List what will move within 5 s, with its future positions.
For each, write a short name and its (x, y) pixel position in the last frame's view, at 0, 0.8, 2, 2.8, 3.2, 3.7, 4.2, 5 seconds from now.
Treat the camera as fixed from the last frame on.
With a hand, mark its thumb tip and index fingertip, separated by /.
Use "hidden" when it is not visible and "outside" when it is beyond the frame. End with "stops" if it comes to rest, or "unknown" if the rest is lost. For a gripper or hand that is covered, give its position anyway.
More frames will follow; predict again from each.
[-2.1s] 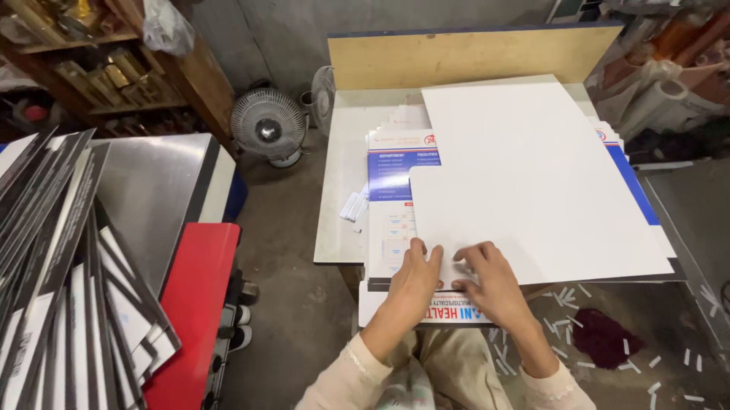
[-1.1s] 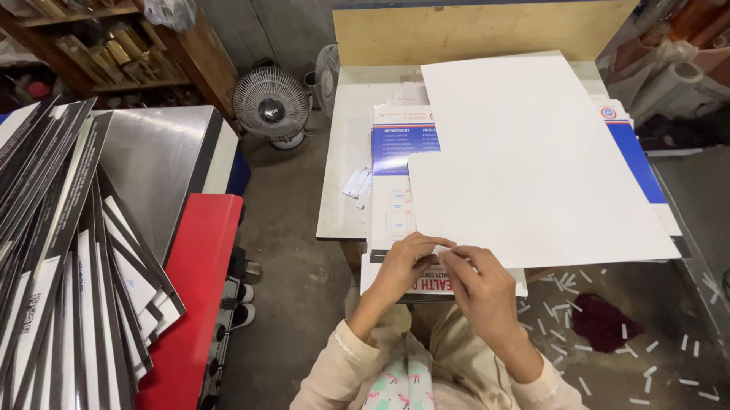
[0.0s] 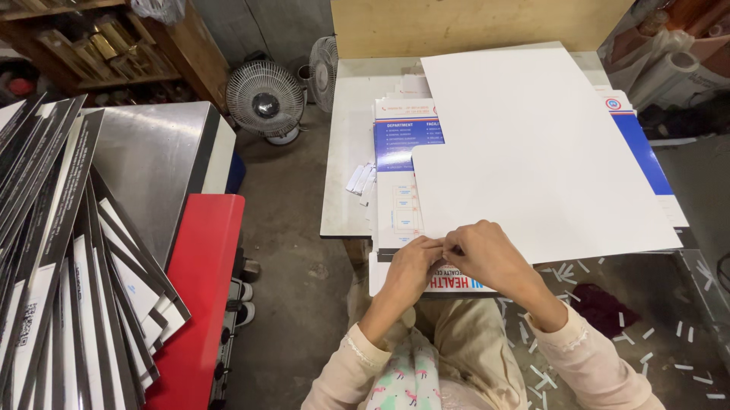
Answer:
blue and white printed card folder: (534, 159) (536, 160) (454, 162) (401, 157) (402, 156) (419, 153) (412, 117) outside
left hand: (442, 262)/(450, 251) (436, 261)/(442, 255) (428, 251)/(429, 234) (424, 219)/(427, 191) (422, 222)/(427, 194) (439, 228)/(417, 177) (456, 182)/(455, 154) (34, 389)/outside
right hand: (449, 255)/(452, 254) (445, 259)/(449, 251) (536, 276)/(539, 270) (518, 239)/(566, 203) (477, 263)/(526, 209) (511, 258)/(520, 220) (465, 218)/(487, 181) (35, 338)/outside

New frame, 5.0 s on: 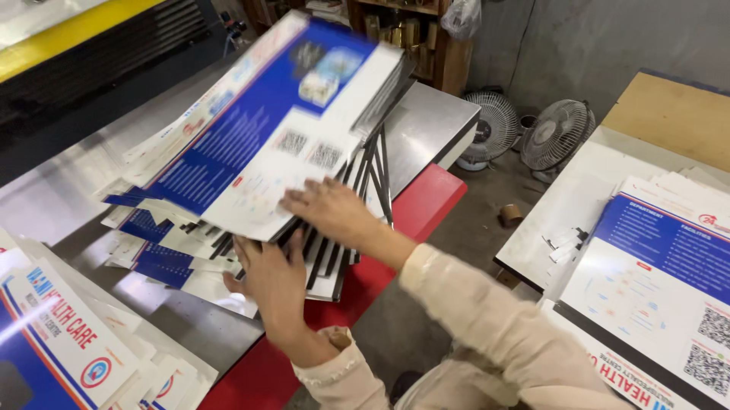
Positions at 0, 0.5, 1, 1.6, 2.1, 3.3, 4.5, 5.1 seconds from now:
blue and white printed card folder: (291, 125) (284, 126) (315, 113) (279, 76) (224, 113) (238, 107) (282, 155) (518, 104)
fanned pile of printed folders: (268, 211) (268, 211) (268, 211) (272, 180) (278, 173) (274, 158) (300, 196) (301, 191)
left hand: (296, 237)/(264, 223) (292, 284)/(259, 266) (224, 286)/(171, 269) (215, 191)/(158, 167) (175, 187)/(152, 198) (207, 243)/(211, 222) (335, 210)/(334, 183) (388, 324)/(401, 254)
right hand: (313, 208)/(285, 193) (285, 226)/(259, 194) (356, 157)/(346, 141) (258, 95)/(246, 77) (239, 184)/(228, 160) (269, 179)/(249, 171) (337, 294)/(321, 265) (649, 407)/(695, 362)

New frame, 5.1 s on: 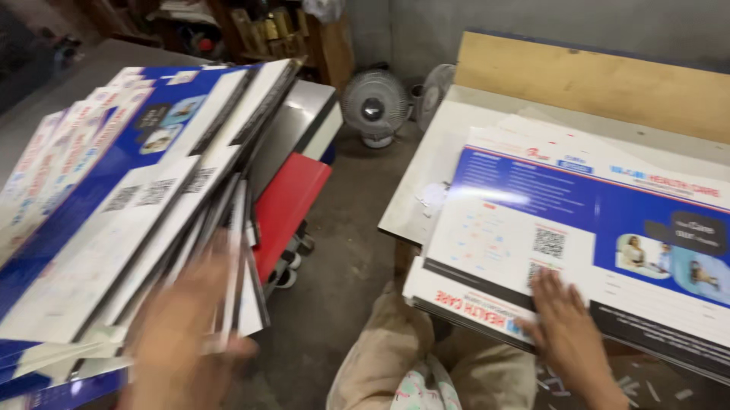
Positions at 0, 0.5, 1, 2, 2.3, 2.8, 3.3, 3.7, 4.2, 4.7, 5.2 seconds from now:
blue and white printed card folder: (587, 233) (588, 240) (585, 181) (466, 193) (461, 197) (514, 184) (598, 160) (588, 171) (591, 185) (586, 189) (580, 183)
left hand: (243, 330)/(239, 259) (471, 380)/(476, 328) (612, 302)/(645, 292) (492, 254)/(488, 216) (477, 257)/(471, 222) (478, 232)/(492, 222) (449, 200)/(449, 168) (475, 281)/(479, 266) (479, 299)/(495, 257) (479, 287)/(488, 276) (477, 288)/(489, 277)
right hand: (514, 318)/(538, 271) (527, 334)/(524, 305) (600, 286)/(607, 276) (510, 256)/(518, 245) (566, 270)/(579, 242) (624, 368)/(627, 352) (517, 299)/(501, 280) (498, 282)/(498, 271) (498, 288)/(505, 280) (489, 281)/(495, 267) (485, 281)/(489, 261)

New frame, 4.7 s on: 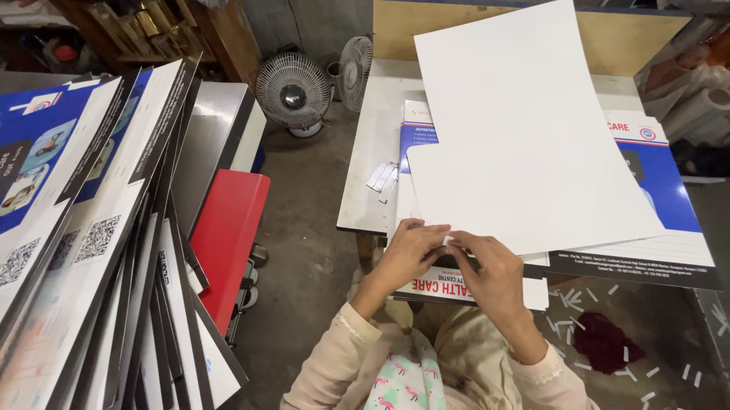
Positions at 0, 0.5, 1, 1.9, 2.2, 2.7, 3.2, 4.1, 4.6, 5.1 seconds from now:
blue and white printed card folder: (522, 137) (515, 132) (518, 136) (473, 137) (441, 146) (425, 149) (418, 154) (436, 141) (345, 70) outside
left hand: (443, 252)/(450, 240) (441, 254)/(451, 241) (438, 258)/(452, 244) (483, 272)/(469, 275) (457, 246)/(448, 221) (444, 221)/(426, 175) (436, 217)/(441, 188) (479, 239)/(492, 194) (279, 237)/(326, 145) (63, 348)/outside
right hand: (452, 246)/(456, 231) (448, 246)/(448, 225) (448, 251)/(448, 229) (506, 278)/(509, 270) (525, 271)/(530, 263) (540, 247)/(554, 257) (478, 272)/(533, 224) (518, 239)/(528, 226) (355, 218)/(360, 149) (31, 179)/outside

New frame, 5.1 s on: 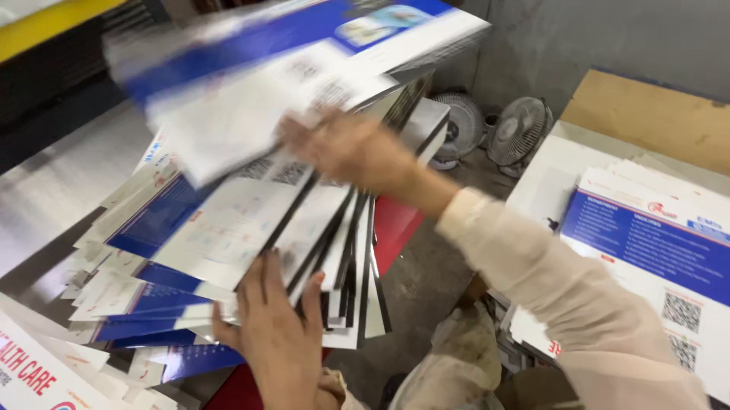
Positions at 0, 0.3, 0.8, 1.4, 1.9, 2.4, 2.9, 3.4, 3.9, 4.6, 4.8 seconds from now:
blue and white printed card folder: (297, 74) (247, 153) (356, 128) stops
blue and white printed card folder: (656, 262) (656, 262) (656, 262) (656, 262) outside outside (685, 236) (664, 231) outside outside outside
left hand: (318, 273)/(272, 247) (330, 283)/(290, 258) (469, 374)/(469, 330) (584, 392)/(580, 333) outside/(634, 356) (649, 319)/(710, 307) (660, 337)/(621, 314) (620, 300)/(617, 262) (617, 267)/(622, 258) (613, 323)/(629, 301) (619, 330)/(630, 315)
right hand: (326, 145)/(292, 127) (298, 204)/(268, 204) (370, 171)/(327, 147) (566, 404)/(595, 340) outside outside (693, 352)/(701, 344) outside outside (646, 344)/(637, 331) (640, 337)/(635, 331)

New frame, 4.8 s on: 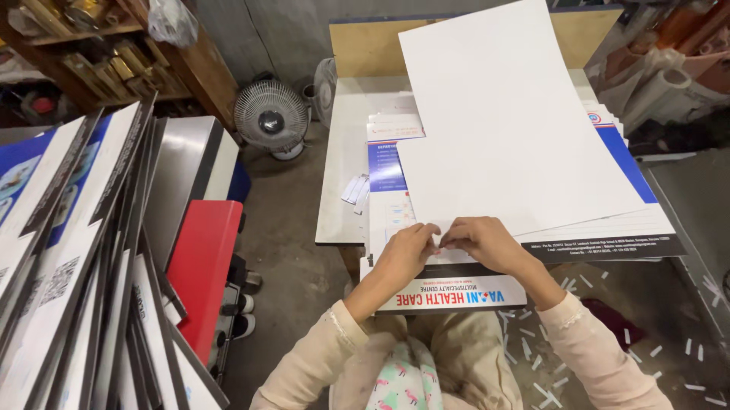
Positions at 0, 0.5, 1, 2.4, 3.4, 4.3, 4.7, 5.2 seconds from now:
blue and white printed card folder: (508, 128) (511, 128) (502, 145) (496, 148) (503, 149) (365, 183) (387, 172) (390, 169)
small white tape strip: (437, 240) (443, 243) (440, 238) (436, 239) (450, 252) hidden hidden hidden
left hand: (435, 248)/(437, 231) (435, 248)/(425, 211) (433, 248)/(435, 236) (429, 254)/(437, 242) (435, 254)/(437, 247) (469, 279)/(456, 263) (404, 223)/(382, 204) (407, 219)/(400, 192)
right hand: (449, 245)/(445, 241) (450, 249)/(453, 236) (453, 245)/(453, 226) (436, 244)/(435, 217) (511, 243)/(524, 223) (488, 278)/(493, 268) (510, 259)/(516, 255) (384, 297)/(409, 233)

